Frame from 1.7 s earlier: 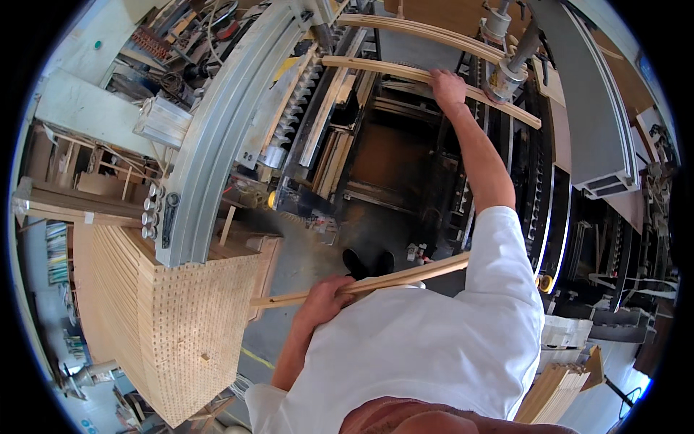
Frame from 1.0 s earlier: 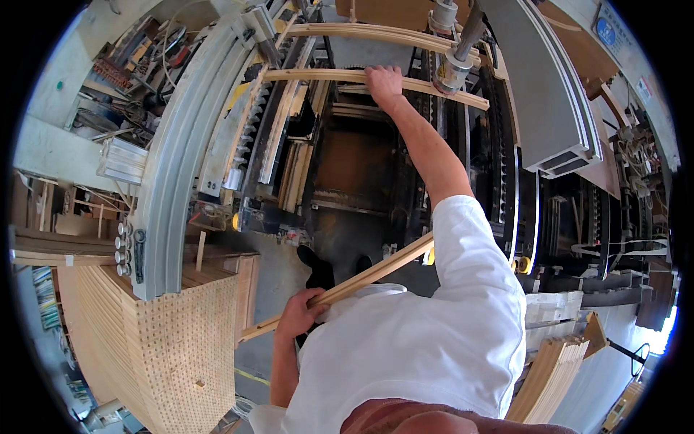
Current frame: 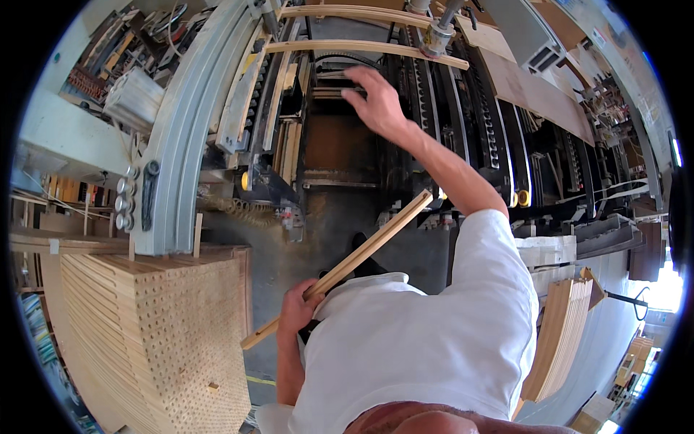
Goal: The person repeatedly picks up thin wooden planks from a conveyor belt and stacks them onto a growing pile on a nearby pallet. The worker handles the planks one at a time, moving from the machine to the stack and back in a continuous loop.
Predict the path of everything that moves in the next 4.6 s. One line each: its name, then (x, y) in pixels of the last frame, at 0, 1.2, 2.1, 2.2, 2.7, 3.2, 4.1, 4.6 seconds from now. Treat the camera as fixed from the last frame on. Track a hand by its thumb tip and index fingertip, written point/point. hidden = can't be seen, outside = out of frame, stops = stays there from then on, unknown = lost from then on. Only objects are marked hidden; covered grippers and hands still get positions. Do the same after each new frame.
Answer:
grooved wooden plank: (331, 279) outside outside (132, 424) hidden hidden hidden hidden
left hand: (322, 297)/(316, 283) outside (133, 424)/(131, 424) (124, 421)/(118, 420) (281, 343)/(277, 333) (351, 195)/(347, 183) (356, 23)/(363, 9) (359, 14)/(365, 13)
right hand: (347, 93)/(350, 74) (298, 330)/(290, 323) (359, 324)/(364, 321) (355, 322)/(360, 318) (357, 306)/(356, 297) (406, 300)/(408, 295) (400, 284)/(400, 287) (408, 274)/(408, 278)

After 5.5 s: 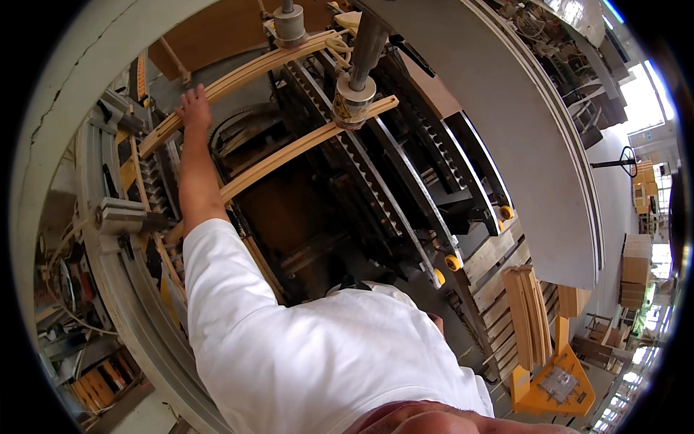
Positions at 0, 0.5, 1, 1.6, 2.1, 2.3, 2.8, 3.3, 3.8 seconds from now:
grooved wooden plank: (271, 163) (271, 163) (271, 163) (271, 163) (271, 163) (271, 163) (271, 170) (381, 336) (365, 386)
grooved wooden plank: hidden hidden hidden (541, 322) (537, 311) (544, 309) (522, 282) (324, 204) (275, 159)
left hand: (199, 108)/(200, 87) (206, 109)/(200, 83) (228, 87)/(213, 73) (257, 170)/(242, 157) (324, 271)/(311, 256) (294, 231)/(278, 216) (280, 170)/(271, 162) (391, 334)/(383, 325) (373, 388)/(362, 385)
right hand: (421, 315)/(423, 314) (419, 314)/(421, 314) (413, 305)/(415, 304) (534, 329)/(536, 326) (536, 319)/(539, 318) (542, 316)/(546, 313) (519, 282)/(524, 268) (314, 193)/(300, 186) (269, 155)/(265, 150)

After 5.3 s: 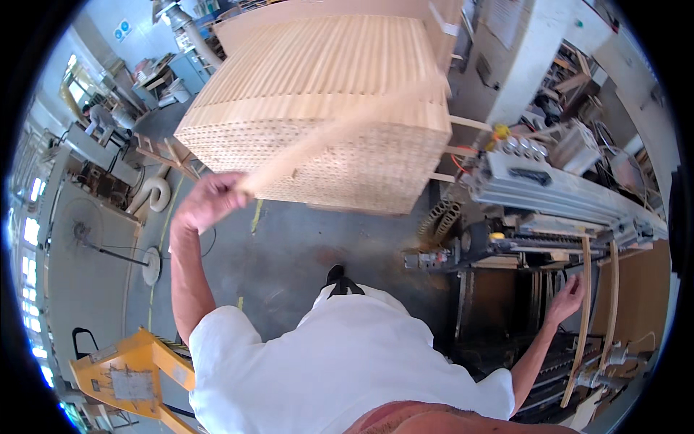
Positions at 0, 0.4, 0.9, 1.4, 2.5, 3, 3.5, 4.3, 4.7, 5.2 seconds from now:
grooved wooden plank: (255, 182) (197, 79) (226, 71) hidden hidden hidden hidden hidden hidden hidden
grooved wooden plank: (584, 323) (584, 323) (584, 323) (584, 323) (584, 323) (583, 323) (503, 333) (459, 325) (456, 307) (450, 300)
grooved wooden plank: hidden hidden hidden hidden outside outside (529, 394) (582, 330) (584, 323) (584, 323)
left hand: (247, 201)/(254, 185) (203, 73)/(199, 81) (231, 64)/(223, 71) (252, 12)/(256, 8) (482, 348)/(488, 346) (573, 325)/(588, 319) (490, 356)/(498, 354) (446, 328)/(455, 317) (443, 314)/(449, 301) (433, 304)/(441, 291)
right hand: (573, 277)/(579, 273) (412, 266)/(412, 262) (380, 334)/(377, 335) (371, 318)/(372, 321) outside outside (524, 401)/(534, 397) (580, 330)/(582, 328) (582, 321)/(583, 317) (582, 321)/(584, 316)

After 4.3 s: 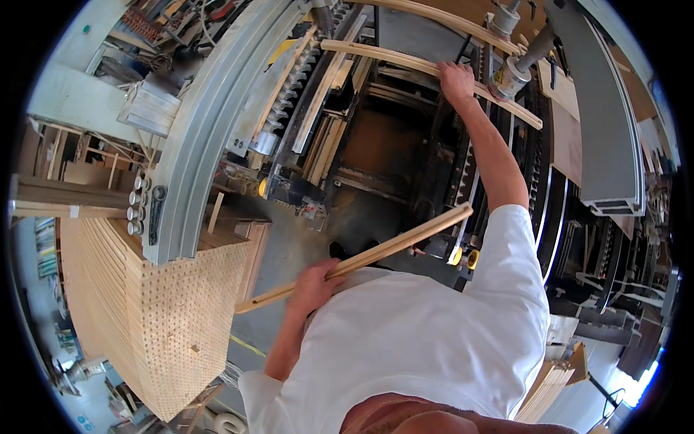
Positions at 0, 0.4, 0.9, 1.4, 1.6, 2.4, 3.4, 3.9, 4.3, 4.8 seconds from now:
grooved wooden plank: (345, 268) (328, 260) (301, 289) (183, 401) (153, 420) (123, 372) hidden hidden hidden hidden
left hand: (345, 278)/(339, 262) (334, 271)/(324, 257) (304, 300)/(295, 287) (190, 395)/(183, 387) (152, 416)/(159, 412) (117, 364)/(120, 368) (256, 411)/(259, 412) (307, 415)/(310, 410) (324, 406)/(327, 401) (332, 404)/(335, 399)
right hand: (443, 73)/(442, 69) (431, 68)/(427, 64) (433, 68)/(428, 62) (341, 93)/(339, 77) (271, 237)/(262, 231) (364, 298)/(363, 294) (317, 320)/(319, 318) (248, 363)/(249, 360) (264, 404)/(265, 402) (267, 388)/(265, 386)

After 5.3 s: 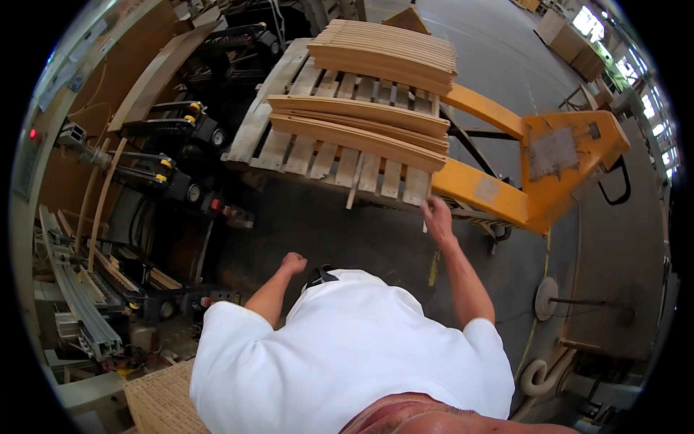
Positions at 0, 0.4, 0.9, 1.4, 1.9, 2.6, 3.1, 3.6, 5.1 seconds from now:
grooved wooden plank: (102, 200) (102, 200) (102, 200) (103, 204) (135, 222) (160, 254) (168, 263) (158, 290) outside
grooved wooden plank: hidden (361, 107) (349, 93) (220, 127) (124, 173) (105, 202) (105, 204) (106, 203) (100, 206)
left hand: (306, 260)/(304, 262) (269, 272)/(269, 274) (234, 280)/(235, 283) (109, 208)/(100, 207) (144, 214)/(139, 213) (169, 253)/(167, 258) (175, 258)/(172, 265) (167, 286)/(165, 296) outside
right hand: (423, 206)/(428, 200) (368, 110)/(368, 102) (357, 97)/(352, 87) (233, 132)/(226, 125) (134, 167)/(129, 168) (108, 204)/(106, 201) (107, 207)/(106, 205) (108, 205)/(106, 205) (249, 257)/(246, 255)

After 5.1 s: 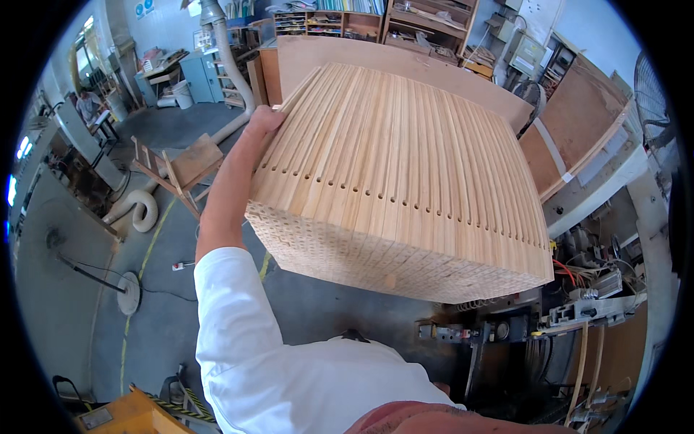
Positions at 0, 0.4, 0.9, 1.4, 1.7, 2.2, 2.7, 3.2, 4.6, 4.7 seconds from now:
grooved wooden plank: (275, 117) (287, 111) (292, 109) hidden hidden hidden hidden hidden hidden hidden
grooved wooden plank: (581, 371) (581, 371) (581, 371) (581, 371) (581, 371) (581, 371) (578, 381) (542, 399) (524, 366) (533, 354)
grooved wooden plank: hidden hidden hidden hidden outside outside outside (563, 426) (578, 381) (578, 379)
left hand: (290, 117)/(279, 120) (293, 108)/(286, 111) (296, 107)/(288, 110) (495, 75)/(483, 53) (493, 383)/(498, 381) (477, 421)/(480, 419) (568, 380)/(580, 375) (533, 407)/(538, 402) (516, 375)/(514, 366) (526, 367)/(519, 355)
right hand: (425, 395)/(427, 395) (425, 378)/(425, 380) (409, 405)/(407, 405) (436, 423)/(442, 423) outside outside outside (547, 431)/(556, 424) (578, 372)/(576, 371) (576, 373)/(576, 373)

